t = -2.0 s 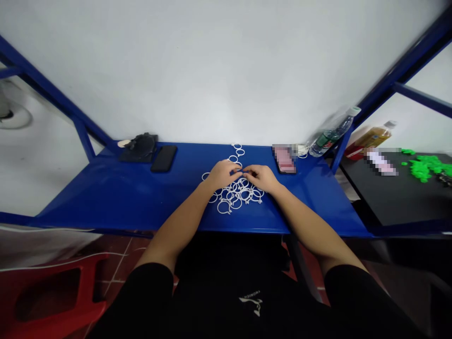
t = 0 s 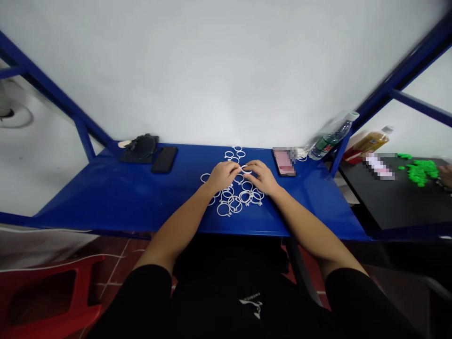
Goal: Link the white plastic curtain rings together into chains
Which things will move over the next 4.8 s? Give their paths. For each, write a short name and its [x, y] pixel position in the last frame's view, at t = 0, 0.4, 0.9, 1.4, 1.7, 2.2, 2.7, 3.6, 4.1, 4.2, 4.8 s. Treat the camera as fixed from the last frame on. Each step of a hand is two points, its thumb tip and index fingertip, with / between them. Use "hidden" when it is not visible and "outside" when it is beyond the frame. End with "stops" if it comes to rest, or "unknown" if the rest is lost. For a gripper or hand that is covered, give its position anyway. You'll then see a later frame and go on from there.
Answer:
white plastic curtain ring: [245, 170] [245, 171] [246, 166] [247, 168] [241, 163] [239, 160] stops
white plastic curtain ring: hidden hidden hidden hidden [234, 182] [237, 179] [240, 171] [227, 161] [224, 155] stops
left hand: [240, 168]/[240, 171] [241, 170]/[241, 173] [241, 170]/[243, 168] [242, 184]/[246, 184] [236, 183]/[244, 183] [240, 180]/[241, 180] [243, 172]/[244, 172] [227, 165]/[229, 162] [235, 173]/[232, 170] [235, 173]/[232, 167] [236, 176]/[236, 172]
right hand: [244, 175]/[242, 170] [244, 175]/[242, 175] [244, 172]/[242, 171] [248, 173]/[251, 173] [246, 174]/[245, 171] [243, 173]/[237, 167] [245, 172]/[242, 172] [247, 173]/[245, 173] [246, 174]/[244, 174] [246, 174]/[244, 174] [245, 184]/[245, 183]

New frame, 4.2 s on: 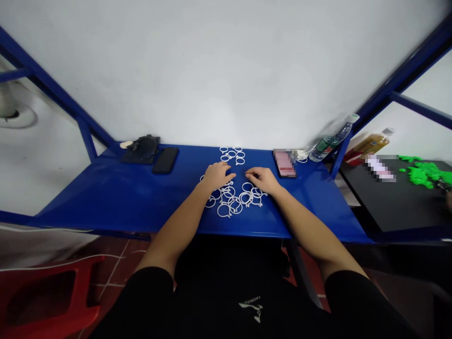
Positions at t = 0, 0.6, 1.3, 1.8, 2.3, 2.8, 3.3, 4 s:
white plastic curtain ring: [247, 186] [248, 186] [249, 173] [247, 173] [238, 166] [226, 156] stops
white plastic curtain ring: hidden hidden [252, 189] [252, 189] [252, 189] [252, 189] [254, 187] [253, 175]
left hand: [235, 174]/[232, 168] [237, 177]/[236, 173] [245, 178]/[244, 174] [243, 175]/[247, 174] [233, 165]/[236, 166] [226, 161]/[226, 156] [231, 170]/[229, 162] [236, 172]/[236, 166]
right hand: [247, 175]/[245, 175] [246, 186]/[245, 184] [249, 171]/[249, 168] [249, 173]/[246, 171] [248, 176]/[246, 173] [250, 177]/[248, 175] [255, 187]/[255, 185] [255, 172]/[254, 168]

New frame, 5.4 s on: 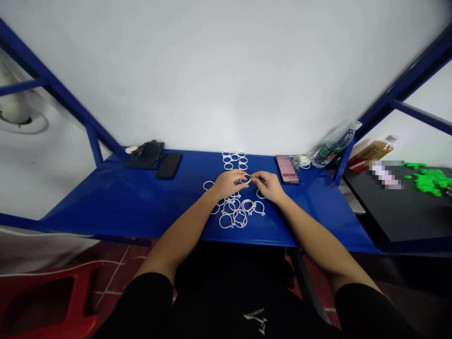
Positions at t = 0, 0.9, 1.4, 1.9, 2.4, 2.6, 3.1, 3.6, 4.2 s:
white plastic curtain ring: [246, 179] [234, 169] [215, 153] stops
white plastic curtain ring: [261, 194] [261, 194] [261, 194] [262, 192] [255, 181] [256, 180] [248, 179] [250, 183] [211, 161]
left hand: [248, 185]/[247, 180] [238, 174]/[236, 175] [225, 165]/[218, 157] [227, 172]/[224, 166] [252, 189]/[253, 179] [254, 186]/[253, 181] [244, 180]/[247, 180] [250, 182]/[251, 184] [213, 161]/[212, 156]
right hand: [252, 178]/[249, 179] [252, 176]/[250, 168] [255, 179]/[253, 177] [261, 190]/[258, 184] [258, 180]/[257, 177] [258, 180]/[255, 177] [247, 186]/[246, 174] [247, 189]/[248, 182] [245, 189]/[243, 185]

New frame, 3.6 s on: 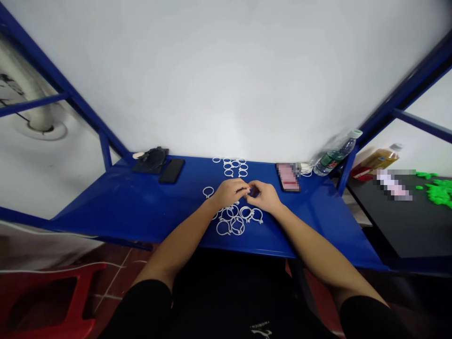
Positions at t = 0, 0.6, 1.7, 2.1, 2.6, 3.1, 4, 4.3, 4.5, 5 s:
white plastic curtain ring: [247, 189] [211, 167] stops
white plastic curtain ring: hidden [230, 189] [235, 182] [239, 187] [242, 191] [218, 171] stops
white plastic curtain ring: hidden hidden hidden hidden hidden [233, 189] [236, 192] [241, 192] [243, 186] [245, 186]
left hand: [248, 189]/[249, 191] [213, 167]/[213, 162] [235, 177]/[239, 177] [246, 189]/[246, 180] [248, 193]/[250, 191] [222, 171]/[221, 169] [235, 189]/[239, 186] [239, 187]/[244, 184] [238, 181]/[242, 182] [240, 185]/[241, 186]

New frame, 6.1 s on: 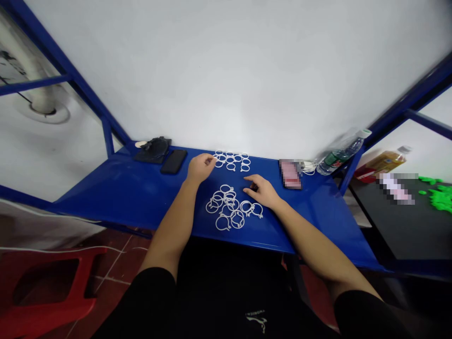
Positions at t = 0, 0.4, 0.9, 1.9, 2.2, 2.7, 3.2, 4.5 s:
white plastic curtain ring: [216, 160] [207, 163] stops
white plastic curtain ring: [226, 188] [226, 188] [226, 188] [243, 184] [244, 186] [245, 186] [245, 183] [249, 174]
left hand: [215, 159]/[215, 161] [207, 167]/[205, 169] [224, 176]/[222, 171] [243, 179]/[244, 181] [245, 181]/[246, 181] [248, 182]/[246, 185] [246, 180]/[246, 181] [233, 195]/[230, 188]

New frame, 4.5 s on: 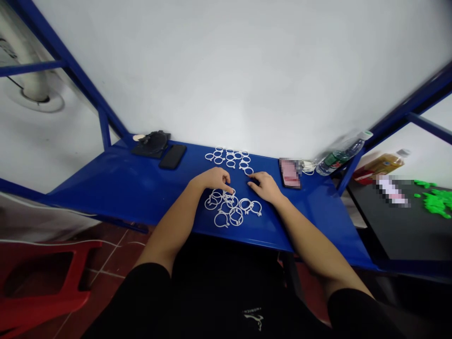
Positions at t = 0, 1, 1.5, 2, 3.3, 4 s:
white plastic curtain ring: [228, 194] [235, 183] [238, 183] [245, 178] [257, 172] [257, 173]
white plastic curtain ring: [256, 207] [256, 207] [256, 207] [256, 207] [252, 198] [248, 191]
left hand: [232, 192]/[229, 185] [236, 176]/[234, 179] [239, 189]/[239, 189] [247, 184]/[243, 185] [242, 191]/[242, 190] [246, 191]/[248, 179]
right hand: [248, 183]/[246, 178] [246, 185]/[241, 181] [243, 192]/[243, 189] [247, 184]/[245, 182] [251, 181]/[249, 176] [249, 183]/[247, 183]

